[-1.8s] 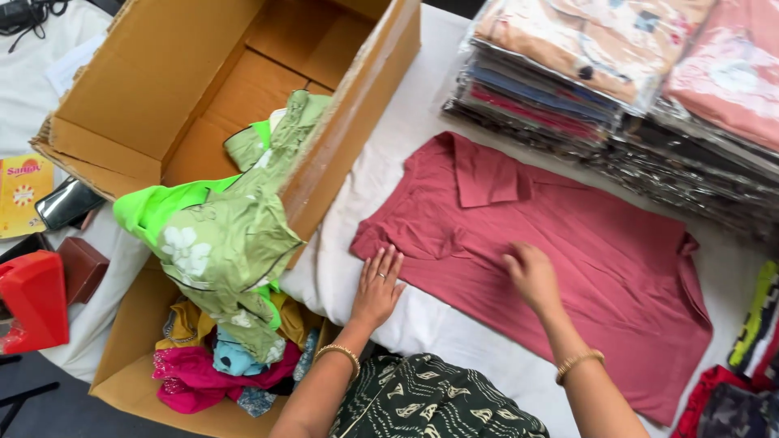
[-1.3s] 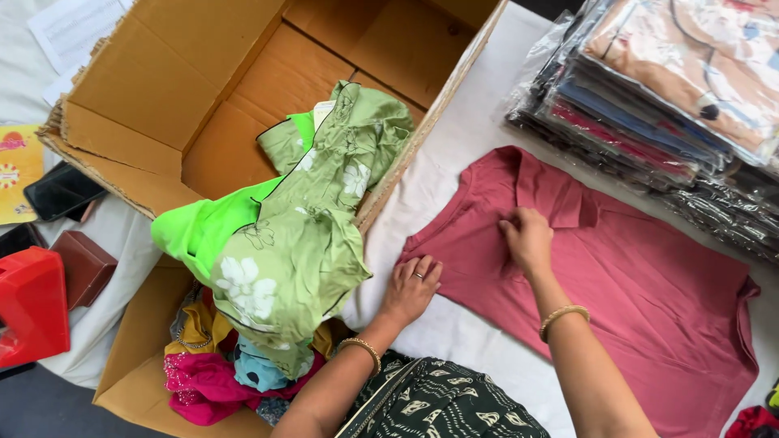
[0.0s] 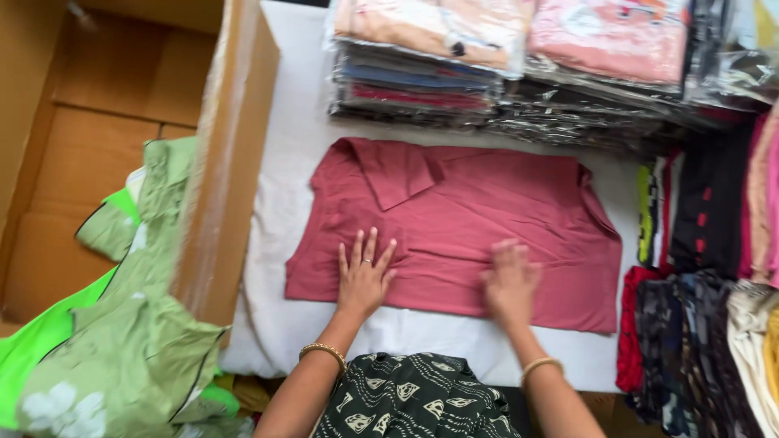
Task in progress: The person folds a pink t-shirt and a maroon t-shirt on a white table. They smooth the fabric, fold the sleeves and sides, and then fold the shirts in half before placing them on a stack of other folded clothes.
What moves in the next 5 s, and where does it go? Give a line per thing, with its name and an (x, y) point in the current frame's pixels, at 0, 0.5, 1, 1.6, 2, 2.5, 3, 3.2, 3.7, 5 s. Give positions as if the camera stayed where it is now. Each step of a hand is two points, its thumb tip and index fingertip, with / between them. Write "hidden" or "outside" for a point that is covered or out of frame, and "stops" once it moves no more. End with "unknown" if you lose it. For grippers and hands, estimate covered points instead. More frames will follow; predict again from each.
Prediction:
dusty pink t-shirt: (460, 234) (483, 232) (478, 231) (501, 235) (480, 261) (478, 262) (473, 260) (473, 259) (468, 234) (482, 229)
left hand: (396, 271)/(393, 241) (369, 223)/(355, 207) (387, 149)/(379, 150) (360, 143)/(358, 127) (346, 257)/(351, 246) (329, 201)/(321, 188) (335, 177)/(312, 156) (334, 178)/(325, 174) (382, 189)/(373, 167) (313, 277)/(310, 263)
right hand: (487, 273)/(499, 245) (604, 254)/(636, 240) (627, 170)/(623, 164) (673, 178)/(662, 171) (642, 272)/(635, 270) (629, 269)/(625, 259) (631, 244)/(630, 233) (608, 235)/(619, 223) (546, 205)/(542, 200) (526, 242)/(541, 220)

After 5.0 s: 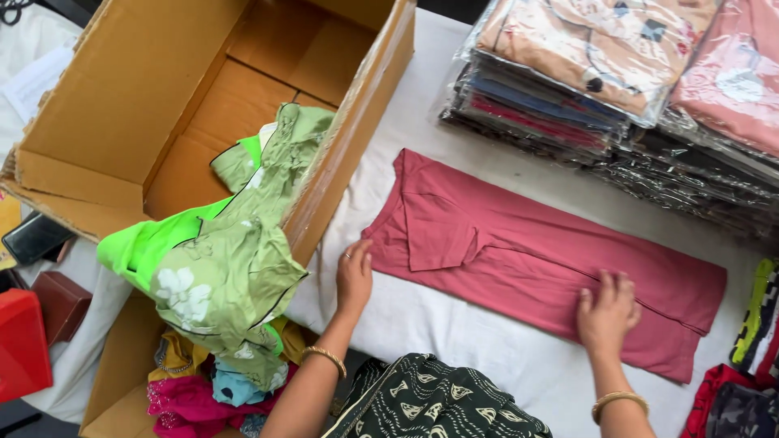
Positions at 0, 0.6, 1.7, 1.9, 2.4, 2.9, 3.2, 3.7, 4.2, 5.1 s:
dusty pink t-shirt: (545, 262) (533, 252) (534, 249) (533, 246) (524, 243) (533, 246) (536, 242) (533, 250) (539, 249) (539, 258)
left hand: (370, 256)/(371, 243) (377, 230)/(377, 221) (403, 202)/(406, 190) (379, 231)/(377, 220) (380, 241)/(377, 226) (445, 255)/(442, 232) (457, 218)/(457, 189) (422, 188)/(418, 164) (425, 172)/(429, 152) (458, 279)/(458, 248)
right hand: (587, 290)/(609, 272) (450, 269)/(447, 246) (503, 259)/(504, 250) (486, 234)/(495, 225) (463, 231)/(469, 216) (526, 178)/(542, 166) (525, 171)/(554, 157) (459, 264)/(454, 255) (460, 263)/(456, 256) (459, 259)/(455, 231)

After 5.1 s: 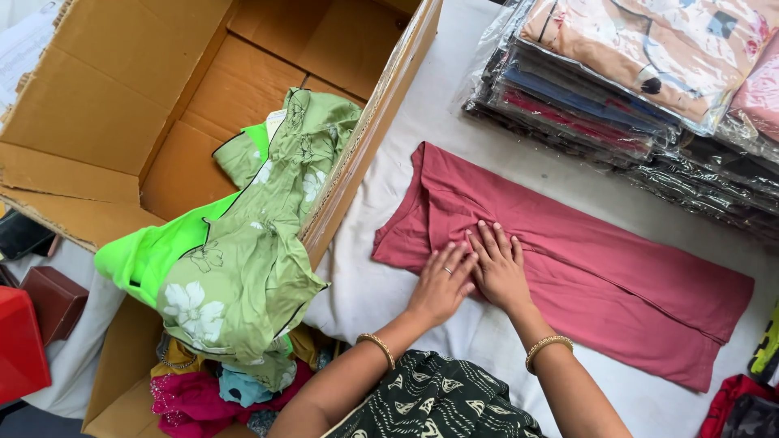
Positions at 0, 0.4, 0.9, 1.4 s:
left hand: (473, 284)/(474, 252) (422, 168)/(423, 157) (418, 148)/(417, 152) (420, 166)/(434, 148)
right hand: (473, 262)/(470, 232) (513, 306)/(526, 278) (517, 312)/(529, 285) (516, 312)/(527, 285)

